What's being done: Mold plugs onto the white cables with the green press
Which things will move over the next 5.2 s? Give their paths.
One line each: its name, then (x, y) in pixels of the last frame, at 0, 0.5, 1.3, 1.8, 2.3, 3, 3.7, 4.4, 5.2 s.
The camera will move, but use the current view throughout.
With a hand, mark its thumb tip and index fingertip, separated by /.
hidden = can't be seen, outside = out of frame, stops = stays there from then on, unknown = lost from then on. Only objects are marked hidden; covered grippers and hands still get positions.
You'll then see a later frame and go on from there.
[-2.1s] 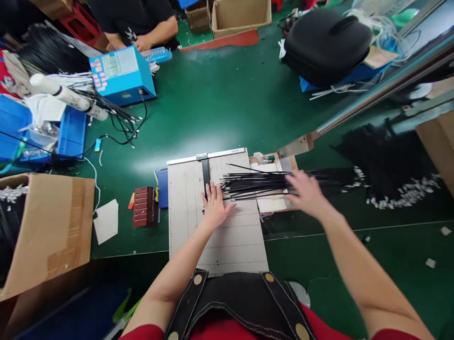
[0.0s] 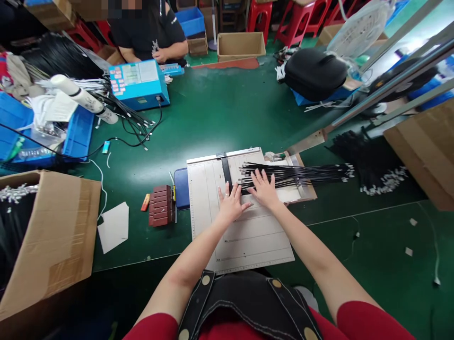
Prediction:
left hand: (249, 202)/(241, 187) (246, 198)/(239, 182) (240, 196)/(235, 180) (242, 189)/(235, 175) (233, 188)/(223, 174) (232, 179)/(213, 162) (235, 185)/(217, 165) (236, 191)/(221, 170) (238, 194)/(220, 175)
right hand: (246, 189)/(248, 176) (242, 186)/(244, 174) (236, 187)/(235, 177) (240, 178)/(242, 167) (230, 185)/(228, 175) (261, 178)/(265, 168) stops

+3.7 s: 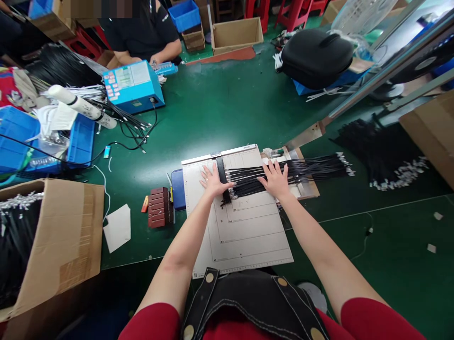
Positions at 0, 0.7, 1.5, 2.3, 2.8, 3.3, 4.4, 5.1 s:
bundle of black cables with white tips: (291, 172) (293, 172) (292, 173) (290, 172) (292, 170) (287, 171) (288, 174) (308, 233)
metal lever arm of the paper cutter: (375, 82) (375, 82) (375, 82) (375, 82) (375, 82) (387, 83) (378, 110) (378, 110)
left hand: (232, 184)/(213, 164) (234, 190)/(217, 169) (235, 193)/(216, 175) (242, 181)/(228, 166) (247, 185)/(236, 169) (246, 184)/(234, 169) (284, 189)/(284, 183) (359, 221)/(335, 196)
right hand: (258, 176)/(263, 165) (258, 176)/(262, 165) (258, 175)/(262, 164) (257, 176)/(261, 164) (256, 176)/(260, 165) (417, 39)/(374, 55) (318, 178)/(309, 159) (305, 222)/(304, 200)

